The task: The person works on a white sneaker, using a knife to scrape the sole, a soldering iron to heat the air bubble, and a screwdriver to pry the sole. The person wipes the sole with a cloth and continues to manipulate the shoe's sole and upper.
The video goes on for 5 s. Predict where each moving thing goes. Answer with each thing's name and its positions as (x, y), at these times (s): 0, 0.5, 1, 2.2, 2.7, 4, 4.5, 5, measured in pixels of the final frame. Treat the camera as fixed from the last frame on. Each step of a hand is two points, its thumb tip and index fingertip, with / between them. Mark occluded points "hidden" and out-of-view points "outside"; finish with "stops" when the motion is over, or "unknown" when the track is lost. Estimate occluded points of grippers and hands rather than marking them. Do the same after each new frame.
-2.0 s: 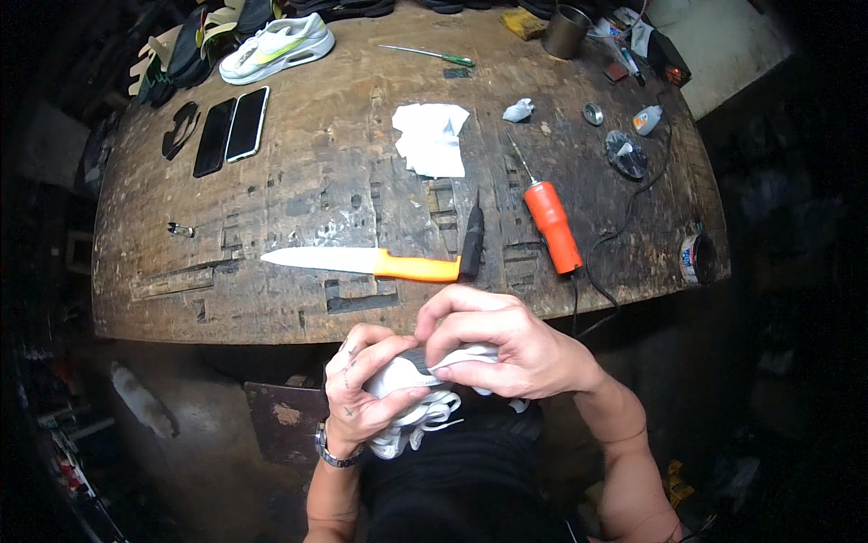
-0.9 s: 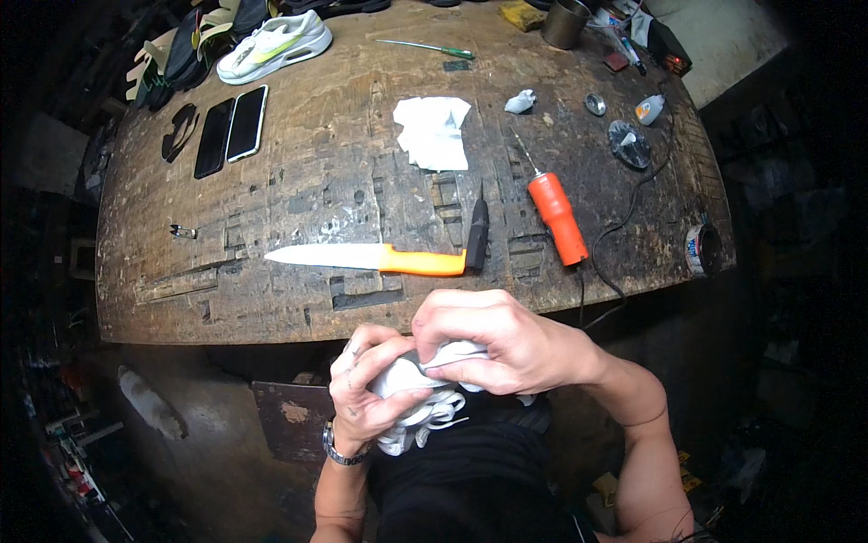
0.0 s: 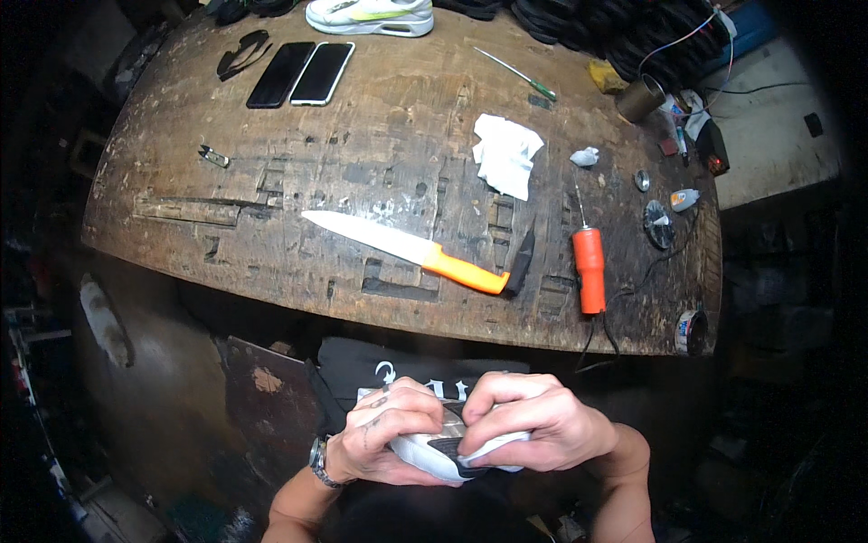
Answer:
white sneaker with lime swoosh: (431, 441) (428, 445) (429, 441) (354, 407) (370, 415) (355, 398) (353, 382) (354, 387)
small white wiping cloth: (496, 445) (487, 461) (476, 454) (389, 401) (371, 398) (391, 384) (382, 378) (374, 373)
left hand: (459, 478)/(440, 427) (465, 485)/(445, 442) (468, 476)/(450, 431) (313, 393)/(364, 335) (322, 383)/(389, 358) (320, 399)/(360, 320) (316, 355)/(371, 322) (309, 344)/(361, 320)
right hand: (477, 467)/(465, 452) (460, 469)/(462, 455) (452, 458)/(470, 446) (365, 397)/(363, 379) (366, 404)/(360, 399) (367, 375)/(370, 355) (353, 381)/(351, 375) (377, 346)/(379, 340)

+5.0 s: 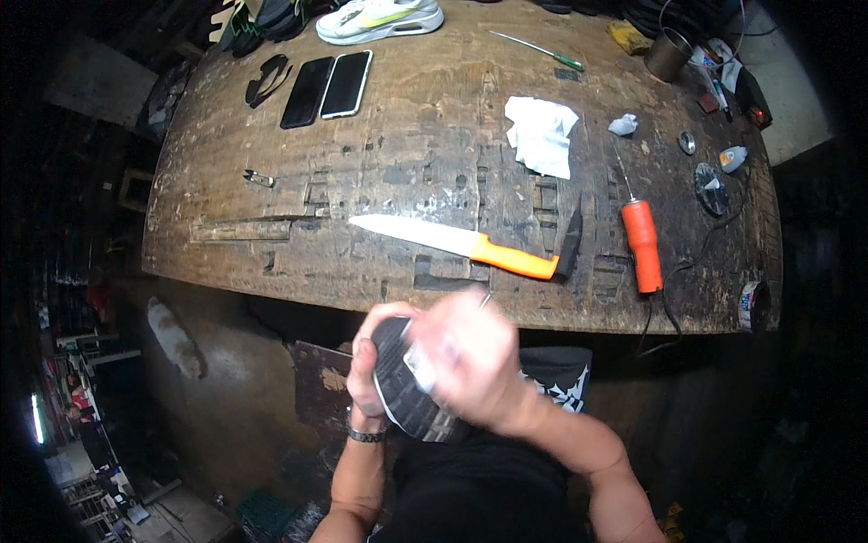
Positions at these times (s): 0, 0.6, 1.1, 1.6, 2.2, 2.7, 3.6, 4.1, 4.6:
white sneaker with lime swoosh: (404, 381) (406, 351) (422, 352) (342, 300) (469, 331) (468, 346) (417, 354) (465, 375) (467, 376)
small white wiping cloth: (420, 367) (437, 356) (470, 389) (499, 325) hidden hidden (587, 315) (568, 297) (568, 297)
orange corded iron-like tool: (642, 243) (642, 243) (642, 243) (642, 243) (642, 243) (642, 243) (642, 243) (651, 259) (567, 350)
left hand: (356, 343)/(411, 316) (345, 298)/(383, 279) (373, 296)/(394, 282) (216, 288)/(245, 261) (284, 342)/(321, 280) (297, 405)/(324, 312) (315, 267)/(333, 263) (434, 269)/(443, 281) (439, 277)/(446, 283)
right hand: (423, 341)/(424, 335) (411, 358)/(409, 343) (440, 369)/(443, 365) (469, 375)/(456, 276) (622, 375)/(571, 293) (635, 362)/(570, 296) (561, 324)/(577, 305) (646, 256)/(658, 227) (551, 369)/(566, 336)

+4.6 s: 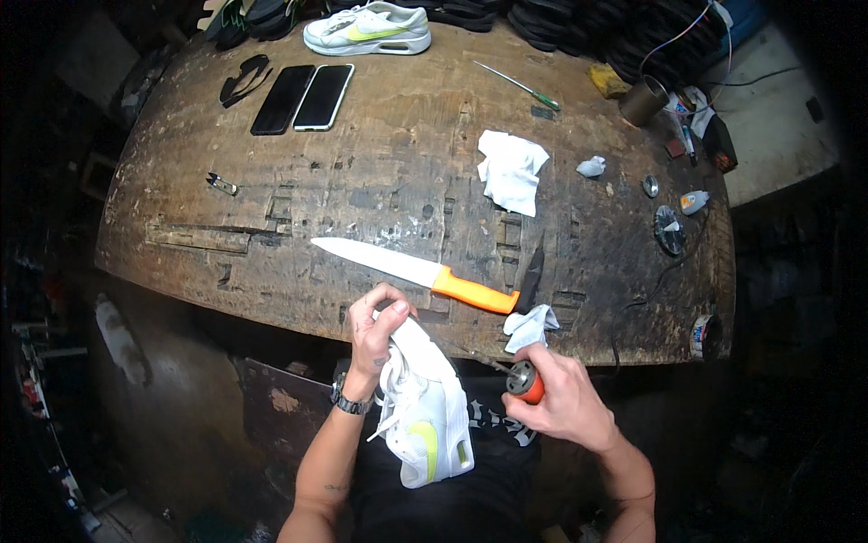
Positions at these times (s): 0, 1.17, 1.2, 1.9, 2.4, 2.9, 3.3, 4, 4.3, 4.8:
orange corded iron-like tool: (525, 381) (558, 324) (558, 326) (554, 325) (552, 327) (552, 352) (553, 353) (553, 356) (550, 366) (539, 383)
right hand: (509, 399)/(524, 368) (524, 336)/(538, 320) (524, 337)/(539, 321) (524, 336)/(536, 320) (525, 338)/(535, 324) (520, 359)/(533, 346) (519, 362)/(534, 349) (519, 365)/(536, 354) (515, 375)/(533, 363) (519, 390)/(533, 379)

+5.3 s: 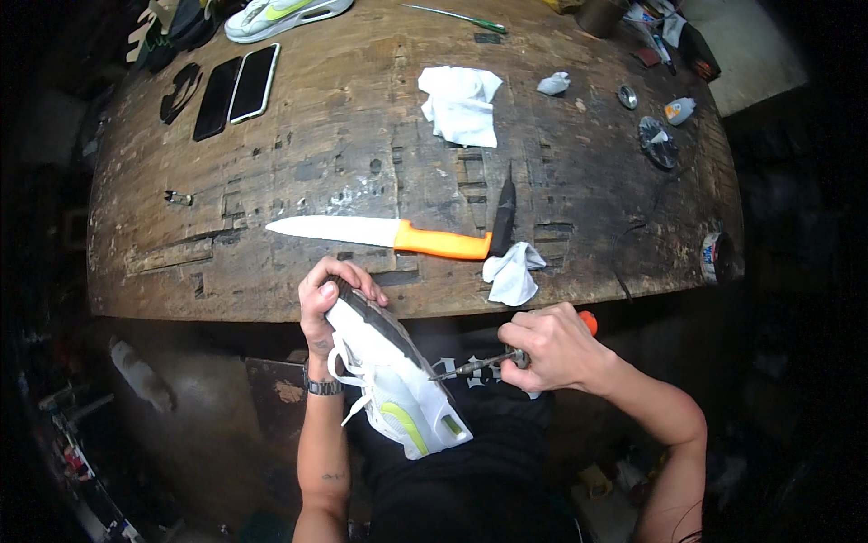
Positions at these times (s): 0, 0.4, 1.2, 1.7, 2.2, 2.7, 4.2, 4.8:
white sneaker with lime swoosh: (393, 376) (339, 394) (341, 387) (348, 380) (379, 359) (320, 355) (312, 310) (253, 338)
orange corded iron-like tool: (532, 350) (477, 413) (453, 412) (454, 416) (474, 414) (442, 388) (401, 384) (425, 363)
left hand: (328, 288)/(355, 284) (248, 346)/(284, 338) (259, 337)/(297, 327) (263, 341)/(306, 291) (313, 389)/(356, 336) (322, 402)/(277, 333) (318, 419)/(262, 351) (231, 442)/(218, 401)
right hand: (507, 360)/(519, 344) (448, 443)/(469, 402) (415, 441)/(446, 402) (429, 444)/(446, 406) (446, 437)/(457, 406) (417, 430)/(416, 387) (373, 365)/(378, 348) (393, 386)/(411, 356)

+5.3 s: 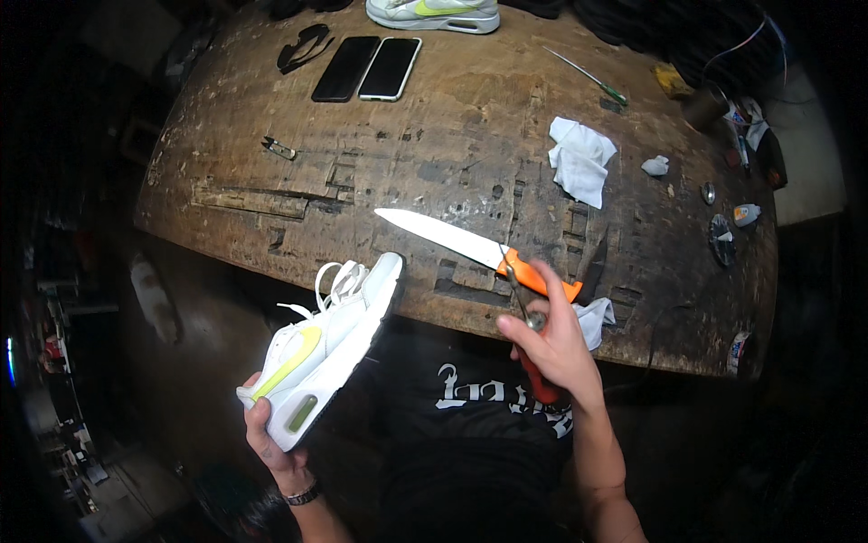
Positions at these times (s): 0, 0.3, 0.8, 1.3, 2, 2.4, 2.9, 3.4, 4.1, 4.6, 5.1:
white sneaker with lime swoosh: (325, 350) (337, 344) (389, 309) stops
orange corded iron-like tool: (537, 346) (539, 319) (538, 348) (505, 393) (502, 396) (501, 401) (502, 397) (504, 400) stops
large orange-handled knife: (487, 254) (491, 241) (563, 190) stops
left hand: (257, 402)/(261, 373) (271, 398)/(270, 365) (338, 377)/(307, 337) (337, 378)/(301, 336) stops
right hand: (504, 321)/(529, 272) (525, 259)/(526, 247) (507, 348)/(516, 341) (494, 391)/(512, 394) (492, 395)/(509, 396) (491, 400)/(506, 400) (495, 394)/(510, 396) (496, 399)/(511, 399) stops

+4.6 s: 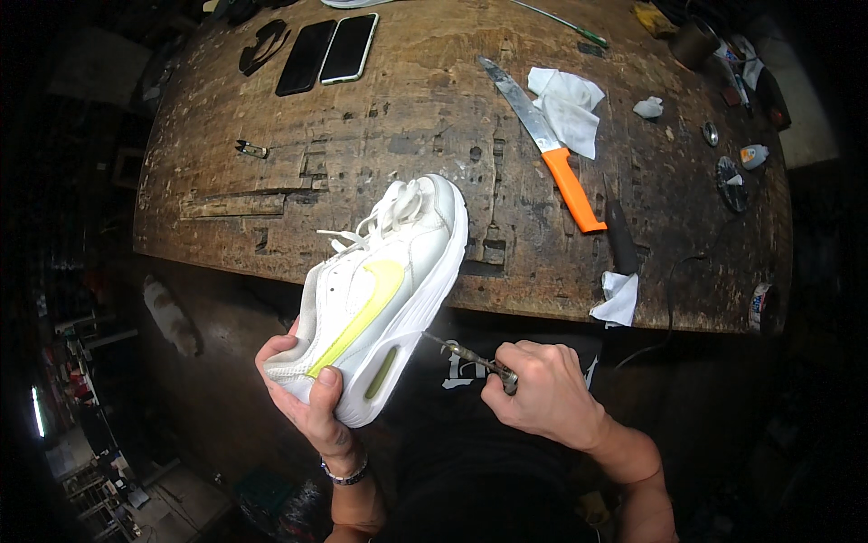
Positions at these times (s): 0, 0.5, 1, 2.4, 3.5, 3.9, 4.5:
orange corded iron-like tool: (505, 376) (504, 383) (504, 381) (493, 400) (487, 412) stops
right hand: (495, 375)/(512, 375) (496, 382)/(513, 381) (495, 380)/(511, 380) (487, 400)/(502, 393) (478, 414)/(493, 408) stops

